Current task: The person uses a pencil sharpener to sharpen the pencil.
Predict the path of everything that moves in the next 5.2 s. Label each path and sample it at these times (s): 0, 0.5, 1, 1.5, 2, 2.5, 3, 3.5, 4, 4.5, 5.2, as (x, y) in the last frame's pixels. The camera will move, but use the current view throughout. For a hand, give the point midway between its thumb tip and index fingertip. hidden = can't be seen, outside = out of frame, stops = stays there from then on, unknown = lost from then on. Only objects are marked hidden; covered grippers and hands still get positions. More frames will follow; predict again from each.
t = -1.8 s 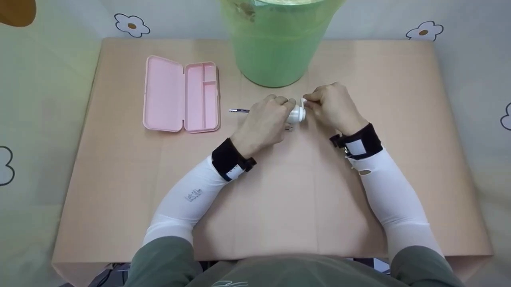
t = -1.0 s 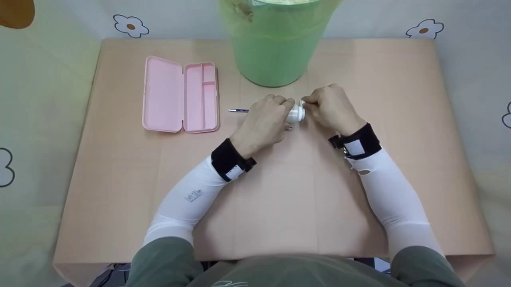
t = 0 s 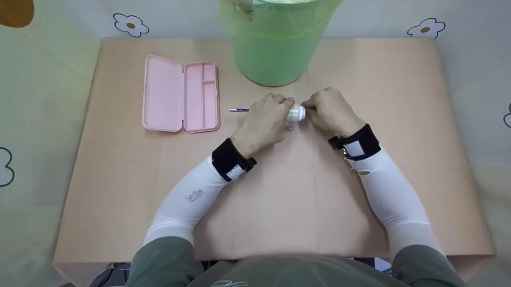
right hand: (300, 112) (304, 119) (306, 122) (308, 125) (302, 129) (303, 133) (305, 138) (309, 139) (310, 139) (309, 138) (306, 135)

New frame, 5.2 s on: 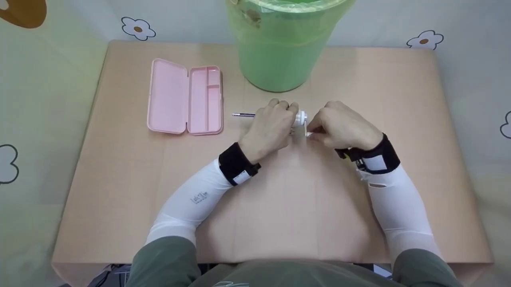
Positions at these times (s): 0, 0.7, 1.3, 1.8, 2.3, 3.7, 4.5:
right hand: (309, 140) (306, 138) (307, 133) (309, 126) (310, 117) (308, 104) (306, 102)

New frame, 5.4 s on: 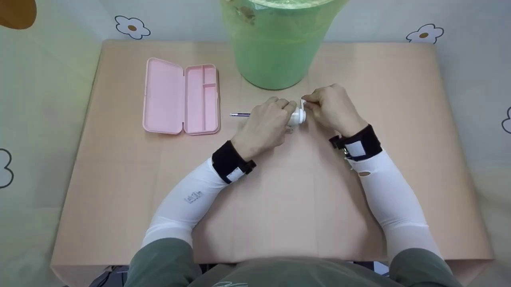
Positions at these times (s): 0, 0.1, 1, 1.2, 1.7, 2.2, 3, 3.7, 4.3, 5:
right hand: (301, 104) (300, 104) (300, 112) (301, 115) (307, 122) (310, 124) (302, 133) (300, 136) (306, 141) (312, 139)

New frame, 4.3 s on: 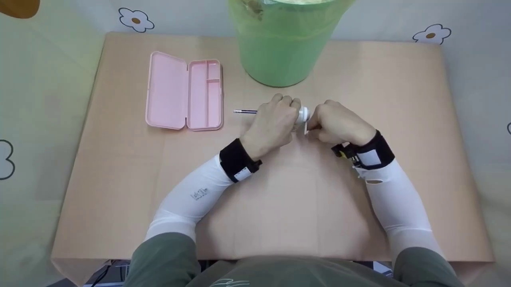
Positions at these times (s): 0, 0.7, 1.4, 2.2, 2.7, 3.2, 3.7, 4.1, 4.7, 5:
right hand: (310, 139) (316, 138) (311, 135) (311, 125) (313, 116) (313, 112) (311, 108) (311, 103) (309, 98) (308, 98)

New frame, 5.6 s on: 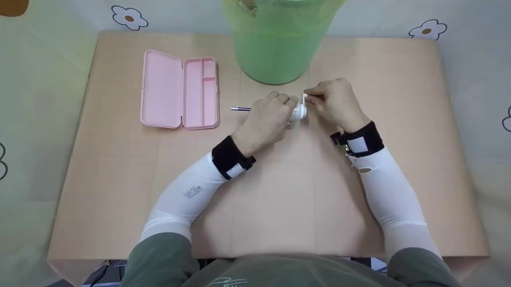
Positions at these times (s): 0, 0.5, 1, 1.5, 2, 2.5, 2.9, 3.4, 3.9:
right hand: (302, 98) (300, 101) (301, 105) (305, 114) (304, 125) (300, 128) (302, 131) (305, 135) (309, 137)

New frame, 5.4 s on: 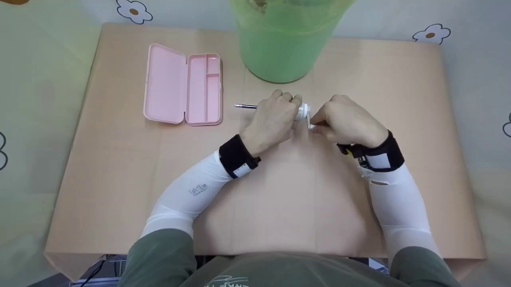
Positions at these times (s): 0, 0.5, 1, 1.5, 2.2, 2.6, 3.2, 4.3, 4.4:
right hand: (313, 134) (311, 131) (311, 123) (312, 118) (312, 106) (311, 100) (309, 96) stops

